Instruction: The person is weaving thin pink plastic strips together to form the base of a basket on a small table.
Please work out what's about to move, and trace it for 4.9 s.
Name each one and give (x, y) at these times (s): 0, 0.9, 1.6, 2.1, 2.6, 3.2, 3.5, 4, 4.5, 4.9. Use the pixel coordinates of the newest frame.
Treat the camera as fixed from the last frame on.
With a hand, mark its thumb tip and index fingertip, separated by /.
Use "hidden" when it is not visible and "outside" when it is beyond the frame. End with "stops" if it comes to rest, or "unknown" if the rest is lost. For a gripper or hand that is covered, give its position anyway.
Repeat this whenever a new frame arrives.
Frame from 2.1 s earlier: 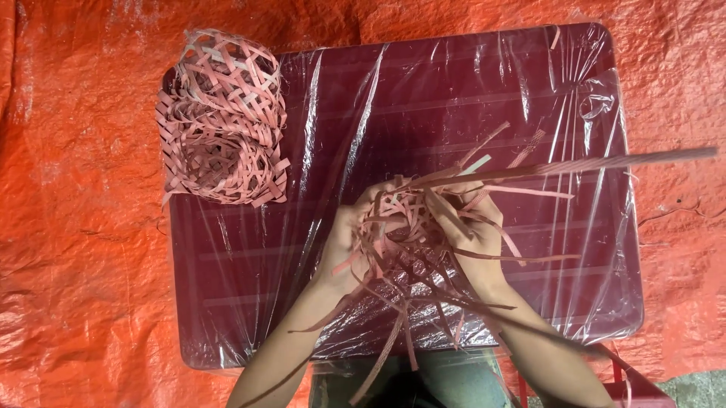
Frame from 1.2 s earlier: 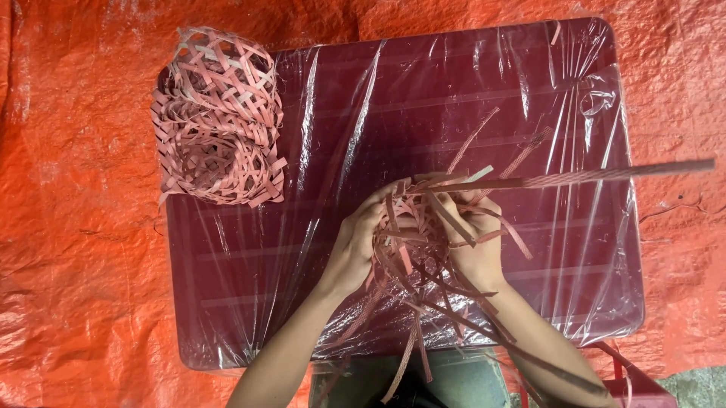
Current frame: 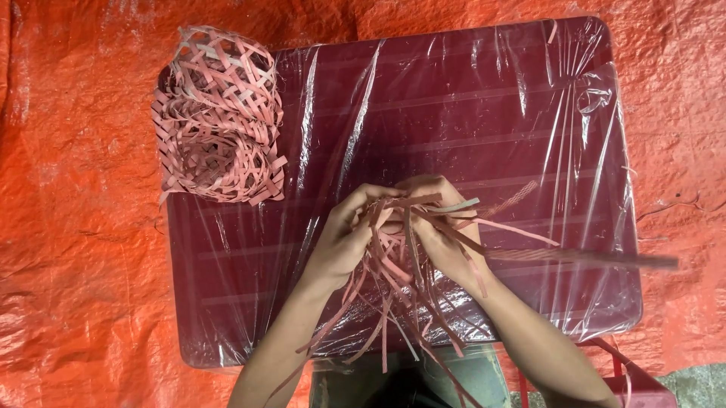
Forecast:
partly woven pink basket with loose strips: (395, 236) (393, 235) (399, 230) (416, 211) (416, 216) (427, 207) (427, 207) (429, 204) (433, 195) (393, 193)
left hand: (399, 216)/(411, 198) (386, 201)/(397, 184) (393, 201)/(405, 182) (371, 204)/(393, 186) (372, 207)/(390, 188) (382, 221)/(404, 186) (389, 229)/(390, 185) (387, 223)/(390, 231) (390, 228)/(402, 183) (338, 200)/(356, 175)
right hand: (407, 200)/(403, 198) (390, 202)/(396, 195) (411, 196)/(407, 192) (446, 184)/(446, 173) (452, 193)/(445, 191) (473, 175)/(492, 170) (474, 175)/(471, 180) (500, 190)/(482, 201) (518, 199)/(486, 188) (425, 212)/(424, 162)

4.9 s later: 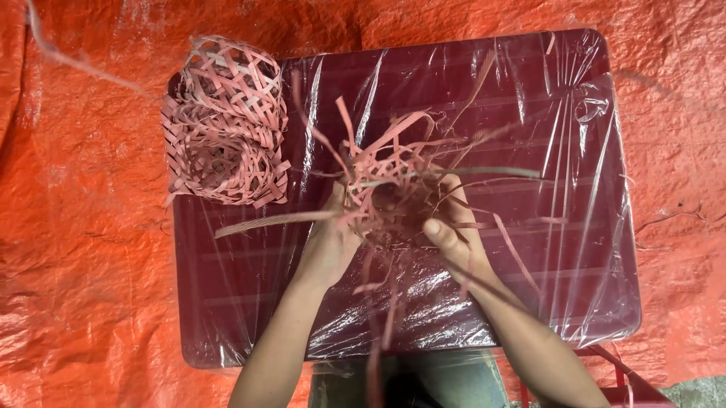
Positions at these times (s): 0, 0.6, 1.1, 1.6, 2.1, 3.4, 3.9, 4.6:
partly woven pink basket with loose strips: (392, 197) (386, 178) (386, 186) (403, 187) (394, 195) (399, 189) (399, 185) (394, 189)
left hand: (340, 204)/(358, 180) (345, 191)/(355, 154) (381, 217)/(356, 172) (381, 208)/(388, 184) (380, 207)/(382, 197) (402, 215)/(399, 193) (396, 213)/(400, 183) (397, 209)/(398, 189)
right hand: (424, 215)/(423, 168) (432, 187)/(431, 171) (407, 218)/(422, 192) (425, 202)/(437, 192) (411, 204)/(418, 197) (418, 201)/(427, 192) (442, 177)/(440, 188) (441, 178)/(433, 190)

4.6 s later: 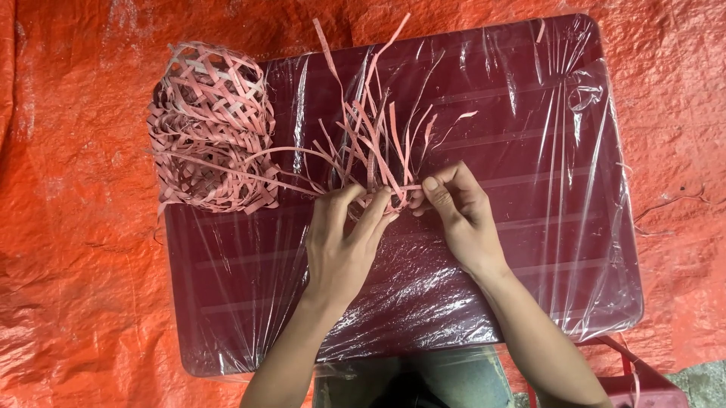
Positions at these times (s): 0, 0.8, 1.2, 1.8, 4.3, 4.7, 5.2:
partly woven pink basket with loose strips: (383, 190) (383, 194) (383, 191) (380, 187) (345, 226) (397, 184) (406, 198)
left hand: (388, 210)/(387, 191) (391, 215)/(393, 196) (386, 216)/(390, 198) (386, 213)/(389, 196) (286, 200)/(322, 169) (331, 226)/(313, 202) (412, 240)/(410, 210)
right hand: (430, 178)/(423, 190) (402, 202)/(413, 188) (404, 199)/(414, 188) (415, 190)/(419, 191) (398, 256)/(376, 248) (419, 217)/(422, 221) (425, 215)/(417, 229)

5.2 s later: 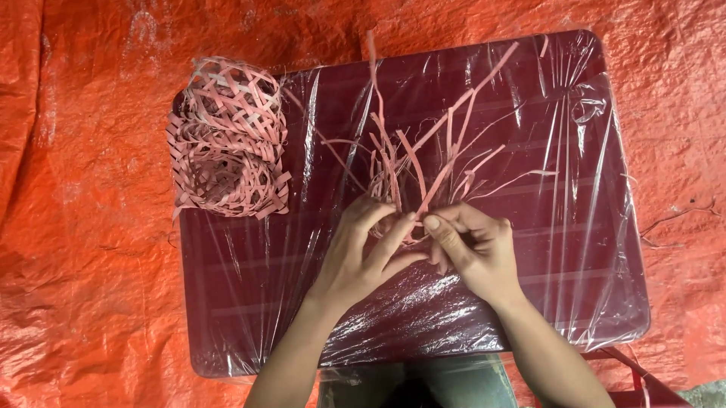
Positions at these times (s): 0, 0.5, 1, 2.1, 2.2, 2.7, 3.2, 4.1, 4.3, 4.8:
left hand: (416, 247)/(415, 218) (407, 240)/(396, 207) (413, 241)/(411, 212) (399, 247)/(390, 220) (399, 247)/(395, 226) (409, 245)/(416, 228) (412, 242)/(422, 225) (414, 241)/(440, 226) (415, 238)/(437, 225) (386, 248)/(377, 216)
right hand: (429, 223)/(422, 236) (443, 211)/(442, 205) (431, 221)/(430, 222) (461, 203)/(461, 197) (447, 210)/(445, 202) (438, 228)/(427, 215) (439, 232)/(429, 216) (426, 233)/(433, 226) (433, 230)/(431, 218) (466, 205)/(459, 206)

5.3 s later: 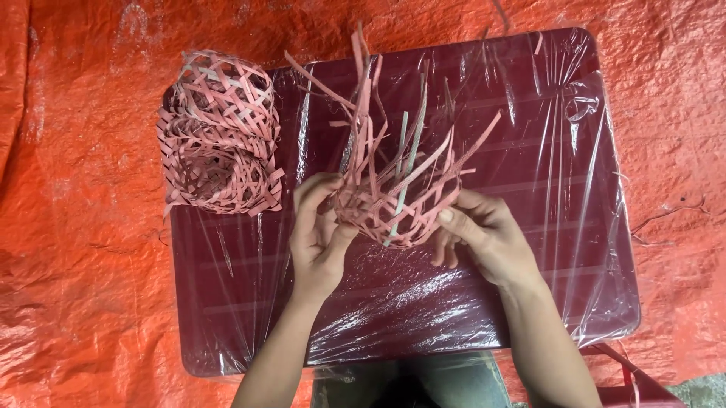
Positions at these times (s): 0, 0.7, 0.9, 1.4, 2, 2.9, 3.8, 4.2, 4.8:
partly woven pink basket with loose strips: (397, 204) (369, 206) (368, 215) (377, 226) (375, 255) (397, 252) (392, 253) (393, 252) (388, 225)
left hand: (356, 221)/(340, 183) (367, 237)/(328, 201) (349, 229)/(329, 205) (374, 272)/(337, 239) (341, 265)/(322, 256) (369, 228)/(387, 208) (359, 230)/(372, 231) (359, 224)/(377, 223) (342, 199)/(356, 224)
right hand: (440, 212)/(428, 214) (404, 232)/(400, 220) (418, 243)/(424, 218) (411, 221)/(393, 206) (410, 205)/(385, 193) (410, 210)/(405, 201) (401, 216)/(391, 217) (404, 203)/(397, 216) (422, 199)/(390, 180)

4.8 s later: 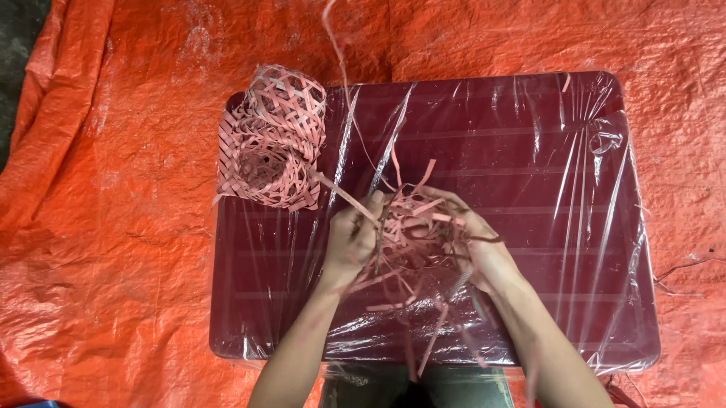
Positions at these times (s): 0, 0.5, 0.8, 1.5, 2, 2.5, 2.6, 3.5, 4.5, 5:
partly woven pink basket with loose strips: (417, 231) (432, 226) (429, 226) (436, 205) (433, 208) (436, 206) (434, 208) (440, 216) (422, 206) (421, 212)
left hand: (377, 204)/(387, 229) (384, 208)/(399, 202) (385, 219)/(400, 218) (384, 219)/(399, 203) (389, 234)/(398, 196) (388, 226)/(400, 197) (382, 229)/(396, 202) (431, 249)/(428, 219) (426, 231)/(425, 209) (421, 243)/(406, 198)
right hand: (453, 207)/(423, 191) (472, 206)/(444, 178) (481, 204)/(442, 184) (483, 221)/(463, 183) (480, 200)/(459, 178) (478, 196)/(461, 172) (485, 194)/(462, 173) (463, 200)/(442, 205) (449, 236)/(461, 220) (446, 208)/(445, 229)

